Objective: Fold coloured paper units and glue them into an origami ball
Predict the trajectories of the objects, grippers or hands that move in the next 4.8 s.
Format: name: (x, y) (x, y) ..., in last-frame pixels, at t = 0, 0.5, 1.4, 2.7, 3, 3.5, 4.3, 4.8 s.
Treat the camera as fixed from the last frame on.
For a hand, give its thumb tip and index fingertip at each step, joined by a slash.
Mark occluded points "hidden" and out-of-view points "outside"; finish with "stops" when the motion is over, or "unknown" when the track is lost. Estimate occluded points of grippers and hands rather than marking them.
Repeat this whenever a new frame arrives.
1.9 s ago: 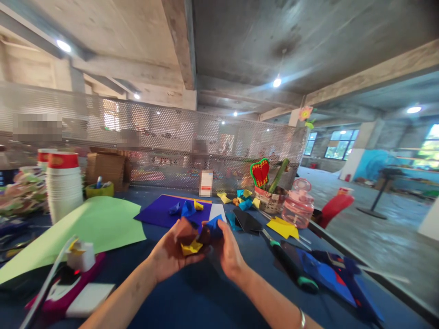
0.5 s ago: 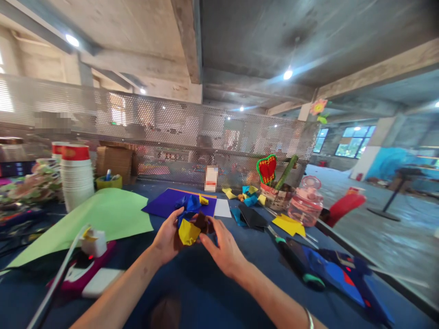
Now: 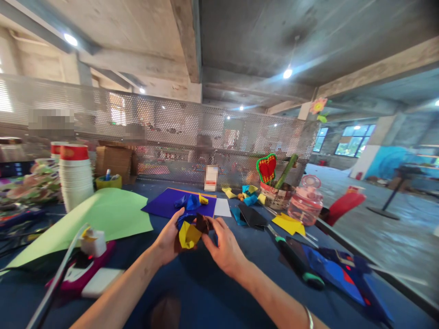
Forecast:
partly assembled origami ball: (192, 229) (191, 229) (185, 216) (198, 228) (193, 230) (198, 231) (197, 231) (200, 248)
brown folded paper unit: (165, 313) (165, 313) (167, 315) (224, 217) (225, 215) (223, 217) (220, 221) (217, 223)
left hand: (187, 211)/(200, 219) (187, 212)/(199, 218) (173, 203)/(186, 209) (190, 214)/(203, 216) (188, 211)/(205, 225) (190, 217)/(203, 219) (192, 213)/(203, 218) (202, 225)/(213, 237)
right hand: (206, 234)/(202, 219) (204, 237)/(201, 219) outside/(152, 294) (224, 213)/(223, 211) (227, 209)/(224, 206) (221, 216)/(220, 211) (222, 217)/(217, 214) (224, 223)/(212, 219)

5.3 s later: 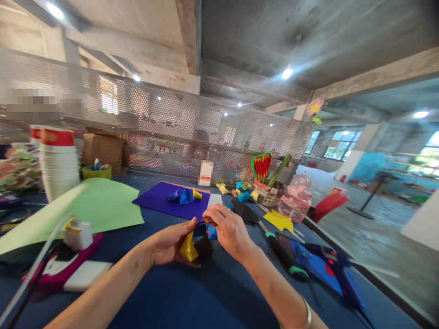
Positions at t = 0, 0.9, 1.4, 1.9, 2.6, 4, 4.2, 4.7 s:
partly assembled origami ball: (194, 243) (196, 244) (195, 238) (194, 237) (194, 241) (182, 216) (182, 217) (188, 219)
brown folded paper unit: (208, 222) (201, 220) (198, 219) (195, 220) hidden (177, 202) (180, 203) (188, 206)
blue folded paper unit: (212, 232) hidden hidden hidden hidden (217, 226) (217, 221) (209, 222)
left hand: (198, 219)/(204, 230) (196, 219)/(204, 226) (192, 214)/(205, 224) (191, 211)/(205, 219) (198, 220)/(206, 219) (179, 212)/(183, 203) (183, 213)/(184, 201) (190, 215)/(187, 202)
right hand: (212, 219)/(202, 218) (201, 223)/(198, 227) (209, 220)/(197, 208) (206, 221)/(194, 208) (203, 223)/(190, 211) (211, 238)/(216, 225) (211, 229)/(214, 217) (208, 217)/(208, 210)

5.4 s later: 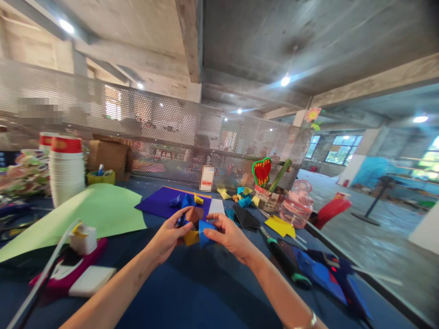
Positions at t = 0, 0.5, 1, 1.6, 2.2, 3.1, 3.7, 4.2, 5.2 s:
partly assembled origami ball: (191, 227) (192, 229) (195, 230) (198, 228) (201, 226) stops
brown folded paper unit: (194, 215) (196, 216) (198, 215) (201, 214) (203, 213) (204, 214) stops
left hand: (196, 222)/(192, 209) (198, 223)/(193, 209) (197, 219)/(197, 211) (205, 247)/(195, 211) (201, 240)/(204, 224) (198, 240)/(203, 225) (196, 239)/(201, 224) (198, 238)/(202, 219) (199, 237)/(203, 214)
right hand: (204, 231)/(205, 220) (201, 238)/(204, 221) (200, 237)/(207, 221) (207, 222)/(209, 208) (209, 219)/(207, 212) (212, 219)/(208, 213) (211, 220)/(208, 213) (209, 221)/(209, 211) (208, 225)/(208, 211)

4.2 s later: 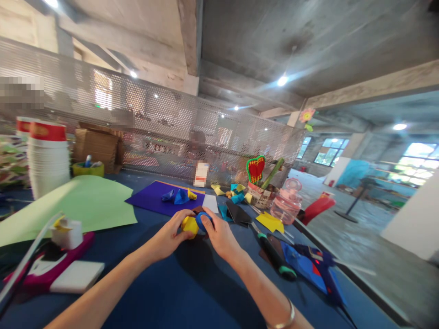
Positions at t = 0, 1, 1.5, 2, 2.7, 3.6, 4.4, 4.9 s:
partly assembled origami ball: (195, 222) (196, 223) (195, 223) (191, 215) (187, 207) (184, 209) (152, 189) (156, 191)
blue folded paper unit: (202, 221) (202, 220) (201, 220) (195, 209) (181, 196) (180, 195) (146, 177) (152, 178)
left hand: (191, 232)/(195, 214) (192, 232)/(196, 209) (191, 230)/(196, 209) (187, 211)/(188, 199) unknown
right hand: (202, 216)/(203, 206) (201, 220)/(202, 206) (200, 220)/(202, 205) (212, 207)/(214, 196) (195, 223)/(199, 209) (192, 226)/(196, 203) (188, 194)/(187, 192) (187, 194)/(185, 192)

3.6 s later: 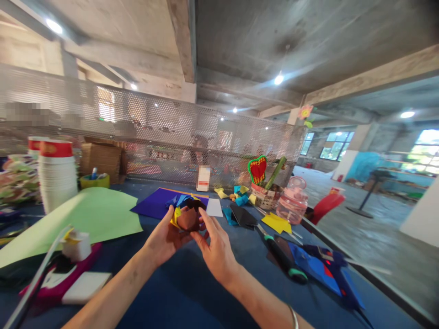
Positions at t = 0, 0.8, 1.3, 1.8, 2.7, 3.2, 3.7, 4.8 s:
partly assembled origami ball: (187, 215) (155, 197) (159, 199) (176, 207) (186, 220) (188, 223) (183, 215) (191, 226)
blue folded paper unit: (182, 201) (149, 186) (154, 186) (173, 193) (185, 207) (190, 212) (181, 204) (191, 214)
blue folded paper unit: (183, 202) (183, 202) (181, 199) (213, 209) (207, 217) (203, 228) (218, 287) (217, 225)
left hand: (178, 208)/(192, 211) (143, 196)/(163, 194) (147, 195)/(163, 197) (166, 201)/(175, 206) (185, 216)/(189, 209) (190, 220)/(192, 207) (182, 212)/(184, 205) (188, 220)/(191, 206)
right hand: (196, 232)/(198, 209) (191, 199)/(190, 197) (190, 200)/(188, 198) (218, 210)/(221, 208) (214, 222)/(215, 201) (206, 223)/(208, 213) (209, 230)/(210, 232) (226, 230)/(216, 223)

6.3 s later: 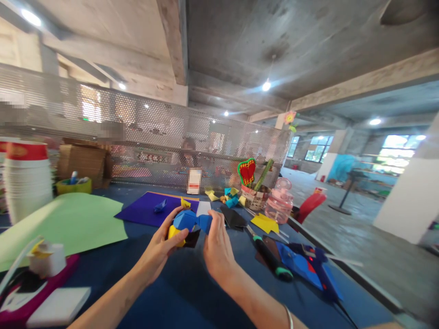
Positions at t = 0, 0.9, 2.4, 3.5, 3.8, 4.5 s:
blue folded paper unit: (204, 223) (201, 224) (194, 224) (193, 220) (201, 217) (186, 224)
left hand: (188, 229)/(179, 206) (187, 229)/(182, 210) (176, 217)/(180, 211) (173, 215)/(189, 216) (177, 218)/(189, 214) (187, 226)/(187, 207)
right hand: (212, 235)/(208, 212) (210, 234)/(205, 211) (197, 230)/(198, 212) (180, 242)/(187, 230) (185, 237)/(197, 222) (187, 250)/(193, 219)

